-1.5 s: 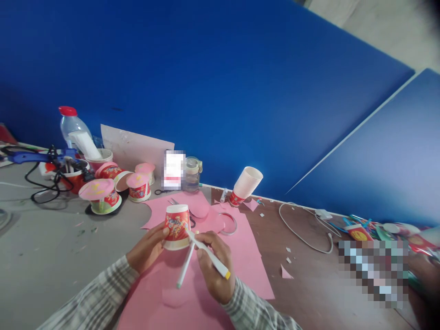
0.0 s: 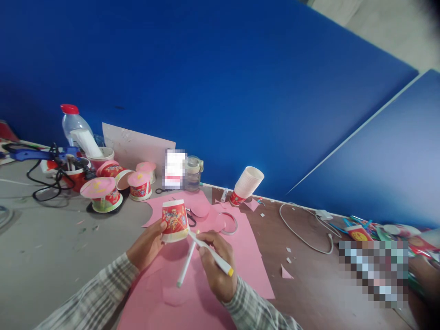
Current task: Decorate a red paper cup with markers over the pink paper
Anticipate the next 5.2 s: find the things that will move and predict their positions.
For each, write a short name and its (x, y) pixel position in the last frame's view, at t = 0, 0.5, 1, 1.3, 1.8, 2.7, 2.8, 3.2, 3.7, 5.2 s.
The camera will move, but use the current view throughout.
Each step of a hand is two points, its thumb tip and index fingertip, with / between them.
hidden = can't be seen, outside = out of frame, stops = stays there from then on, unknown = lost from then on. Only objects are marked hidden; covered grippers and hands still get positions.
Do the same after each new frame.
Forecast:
red patterned paper cup: (175, 221) (183, 229) (178, 225) (176, 220) (175, 220) (176, 222) (176, 222) (179, 226) stops
left hand: (166, 223)/(178, 217) (178, 234)/(185, 222) (173, 229)/(182, 218) (169, 223)/(178, 216) (168, 224)/(178, 215) (169, 225)/(179, 216) (169, 225)/(179, 216) (172, 229)/(181, 218) (170, 226)/(179, 217) (169, 227)/(181, 219)

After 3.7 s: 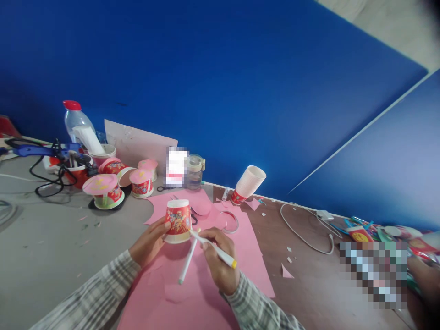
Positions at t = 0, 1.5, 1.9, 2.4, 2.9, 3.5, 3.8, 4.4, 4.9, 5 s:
red patterned paper cup: (178, 221) (178, 224) (180, 225) (182, 228) (181, 228) (182, 230) (181, 229) (178, 224) (178, 221) (178, 220)
white marker with yellow end: (215, 248) (218, 247) (221, 244) (220, 244) (223, 243) (222, 242) (225, 241) (224, 241) (221, 241) (221, 243)
right hand: (205, 244)/(199, 237) (209, 241)/(202, 237) (213, 239)/(205, 234) (211, 239)/(204, 234) (215, 238)/(207, 234) (214, 237)/(206, 232) (219, 235)/(211, 230) (218, 234)/(210, 230) (215, 236)/(207, 231) (214, 237)/(207, 232)

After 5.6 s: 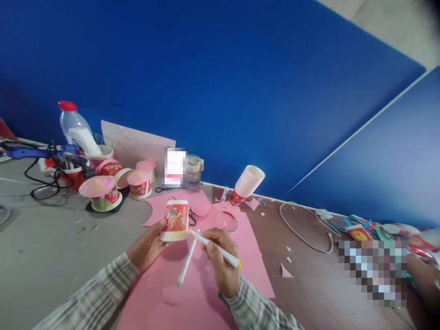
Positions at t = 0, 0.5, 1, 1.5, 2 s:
white marker with yellow end: (217, 248) (212, 257) (207, 260) (206, 260) (212, 257)
left hand: (165, 221)/(174, 220) (168, 222)/(180, 216) (174, 228)/(183, 218) stops
right hand: (209, 242)/(202, 238) (204, 251)/(196, 246) (198, 253)/(192, 245) (197, 252)/(192, 246) (203, 250)/(195, 244)

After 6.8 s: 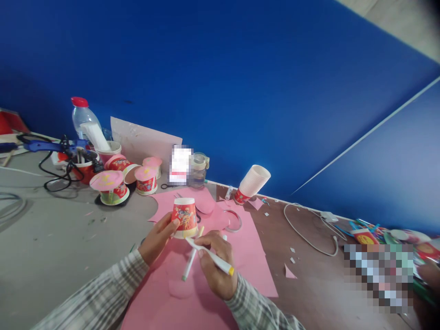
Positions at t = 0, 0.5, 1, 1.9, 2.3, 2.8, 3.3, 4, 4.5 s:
white marker with yellow end: (210, 255) (216, 251) (216, 249) (215, 248) (215, 247) (214, 247) (216, 246) (214, 247) (215, 249)
right hand: (203, 248)/(195, 244) (206, 245)/(199, 243) (206, 244)/(199, 240) (206, 243)/(200, 236) (208, 241)/(202, 234) (205, 242)/(200, 234) (207, 240)/(202, 232) (206, 241)/(201, 234) (206, 242)/(201, 237)

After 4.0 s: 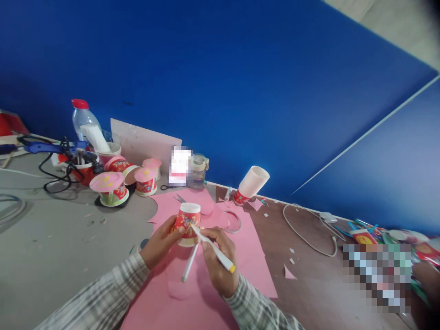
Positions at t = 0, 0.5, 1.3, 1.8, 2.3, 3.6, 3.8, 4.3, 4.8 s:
white marker with yellow end: (214, 247) (215, 250) (223, 242) (219, 237) (216, 239) (217, 239) (216, 241) (214, 242) (224, 246)
left hand: (184, 227)/(189, 220) (184, 226)/(189, 220) (182, 225)/(187, 218) (178, 224)/(187, 214) (177, 227)/(186, 214) (188, 246)/(189, 213) (187, 244)/(183, 207) (190, 252)/(191, 214) (186, 243)/(191, 219)
right hand: (205, 242)/(200, 235) (206, 243)/(201, 238) (220, 237)/(216, 222) (207, 236)/(215, 216) (201, 241)/(215, 223) (210, 237)/(212, 224) (208, 238)/(209, 224) (205, 240)/(206, 228) (219, 247)/(210, 234)

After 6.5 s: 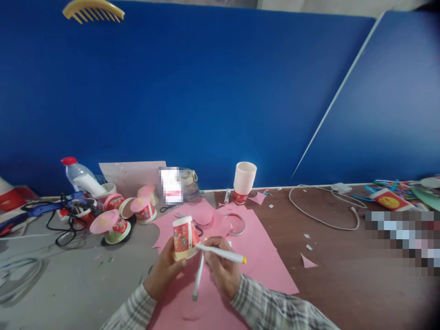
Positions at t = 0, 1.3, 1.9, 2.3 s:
yellow-tipped marker cap: hidden (189, 267) (198, 265) (198, 265)
left hand: (188, 260)/(188, 236) (191, 269)/(196, 259) (197, 268)/(198, 251) (197, 269)/(197, 253)

